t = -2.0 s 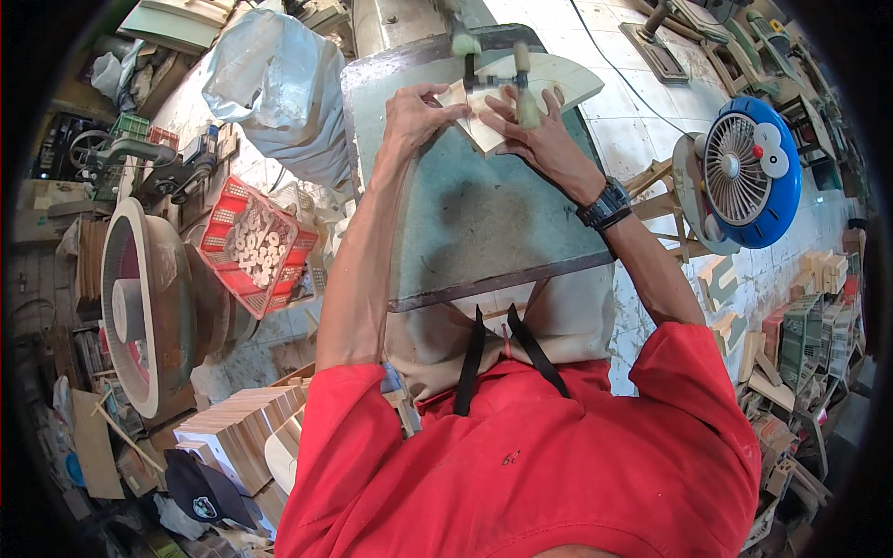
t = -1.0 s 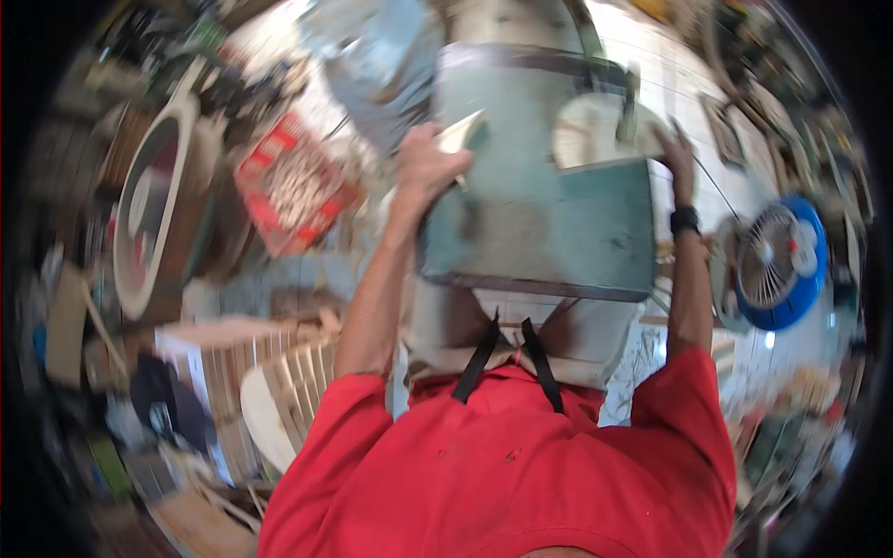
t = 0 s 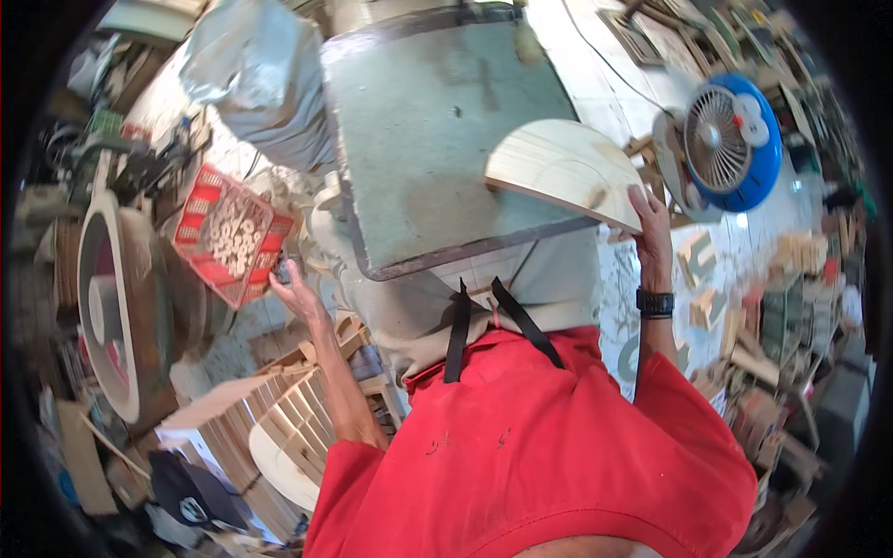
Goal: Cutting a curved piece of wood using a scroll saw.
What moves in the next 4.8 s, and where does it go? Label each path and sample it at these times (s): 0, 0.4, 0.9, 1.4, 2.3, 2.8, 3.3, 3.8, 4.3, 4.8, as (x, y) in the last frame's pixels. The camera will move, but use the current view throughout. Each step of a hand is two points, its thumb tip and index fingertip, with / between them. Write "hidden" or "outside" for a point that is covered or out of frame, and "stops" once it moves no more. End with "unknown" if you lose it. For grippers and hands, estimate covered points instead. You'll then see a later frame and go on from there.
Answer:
half-round wooden block: (565, 170) (545, 205) (512, 240) (492, 214) (441, 148) (438, 146) stops
left hand: (290, 259)/(276, 263) (440, 256)/(397, 209) (371, 260)/(339, 225) (474, 197)/(472, 173) (441, 205)/(436, 115) (438, 202)/(435, 113) (437, 201)/(434, 111) (431, 201)/(432, 111) (417, 203)/(446, 118) (423, 199)/(447, 117)
right hand: (633, 188)/(622, 184) (604, 236)/(601, 220) (565, 295)/(582, 238) (506, 313)/(505, 289) (465, 199)/(490, 110) (461, 196)/(489, 110) (461, 196)/(489, 109) (457, 195)/(486, 110) (460, 189)/(488, 109) (467, 186)/(486, 106)

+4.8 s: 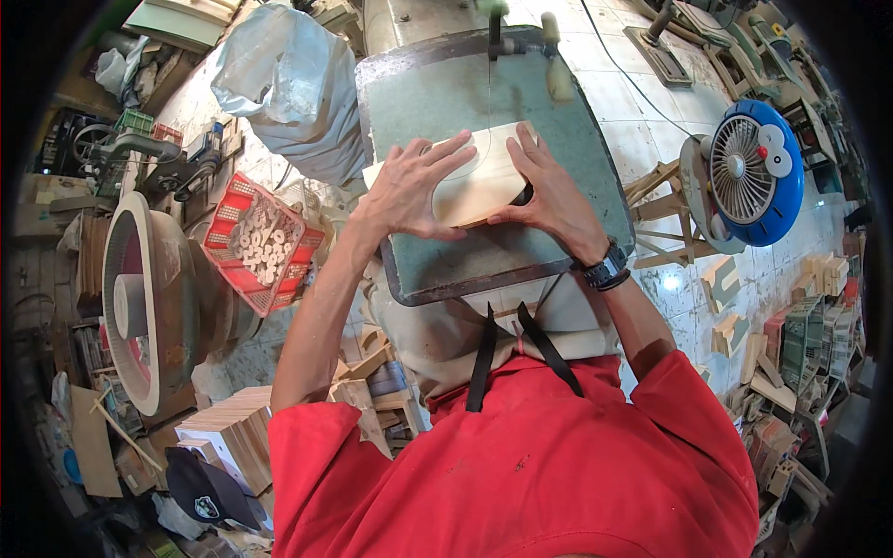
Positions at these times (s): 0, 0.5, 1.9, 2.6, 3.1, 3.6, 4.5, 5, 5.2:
half-round wooden block: (460, 174) (461, 175) (473, 175) (475, 174) (476, 173) stops
left hand: (450, 230)/(473, 150) (456, 230)/(471, 151) (461, 232)/(477, 147) (473, 233)/(478, 147) (476, 232)/(477, 146) (481, 231)/(478, 145) (484, 227)/(475, 143) stops

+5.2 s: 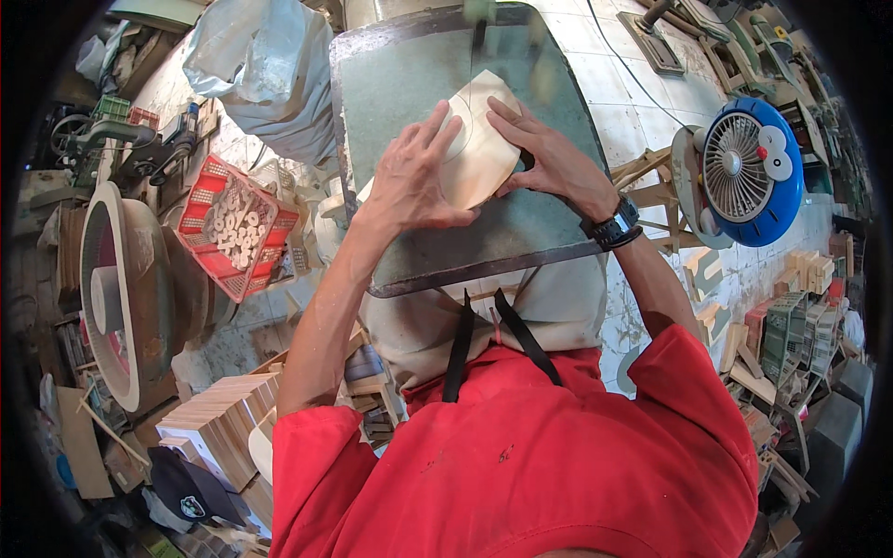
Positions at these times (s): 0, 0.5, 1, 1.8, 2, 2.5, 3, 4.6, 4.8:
half-round wooden block: (456, 148) (461, 146) (468, 141) (462, 138) (462, 138) (465, 134) stops
left hand: (465, 209)/(456, 121) (473, 207)/(455, 118) (476, 208)/(452, 114) (456, 214)/(451, 114) (457, 213)/(450, 114) (466, 210)/(448, 113) (473, 205)/(447, 112) (480, 192)/(440, 107) (480, 193)/(439, 109)
right hand: (501, 192)/(485, 110) (503, 189)/(486, 110) (485, 175)/(522, 132) (485, 165)/(519, 121) (487, 167)/(514, 124) (489, 161)/(514, 115) (496, 156)/(511, 112) outside outside

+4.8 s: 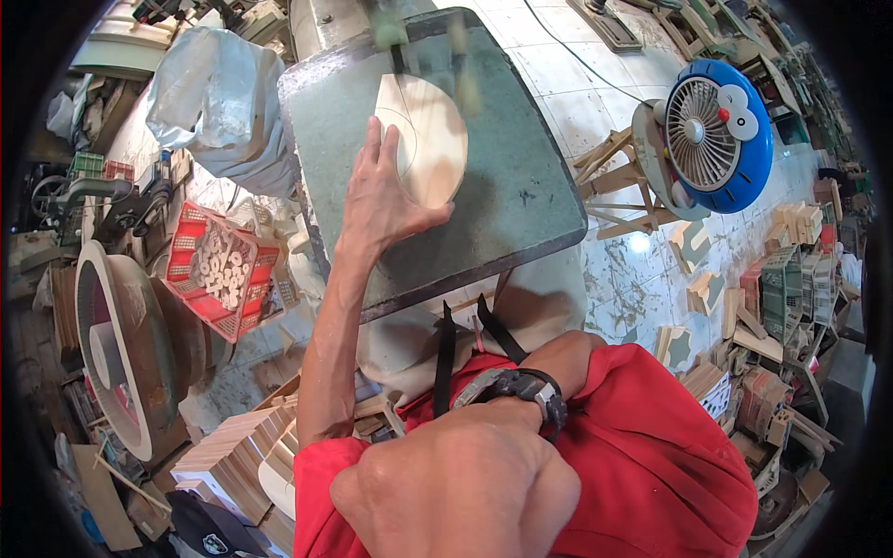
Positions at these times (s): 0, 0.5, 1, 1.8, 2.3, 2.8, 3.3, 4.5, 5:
left hand: (439, 206)/(387, 130) (441, 203)/(385, 128) (445, 197)/(384, 126) (450, 191)/(386, 124) (455, 185)/(385, 125) (453, 181)/(380, 124) (455, 178)/(378, 124) (408, 215)/(397, 114) (409, 211)/(396, 113)

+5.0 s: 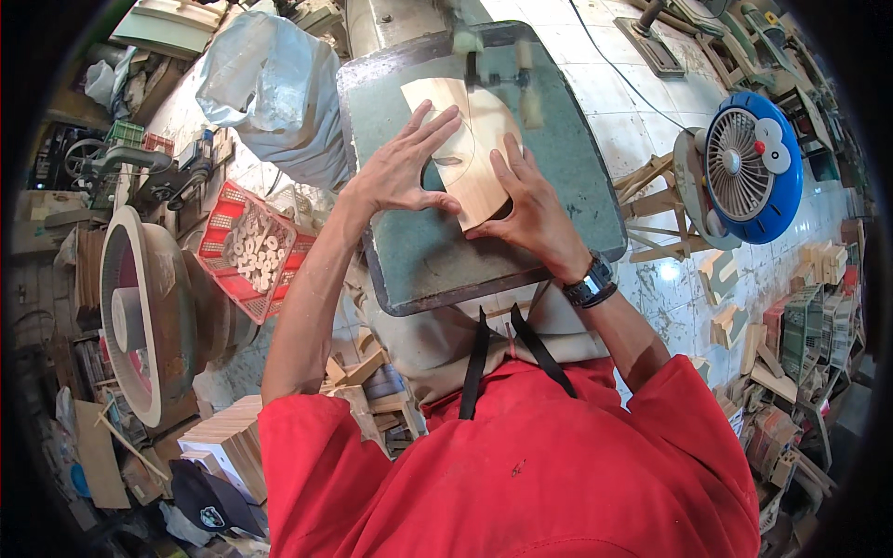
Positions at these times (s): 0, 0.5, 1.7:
right hand: (473, 234)/(496, 152) (477, 234)/(496, 146) (489, 226)/(492, 140)

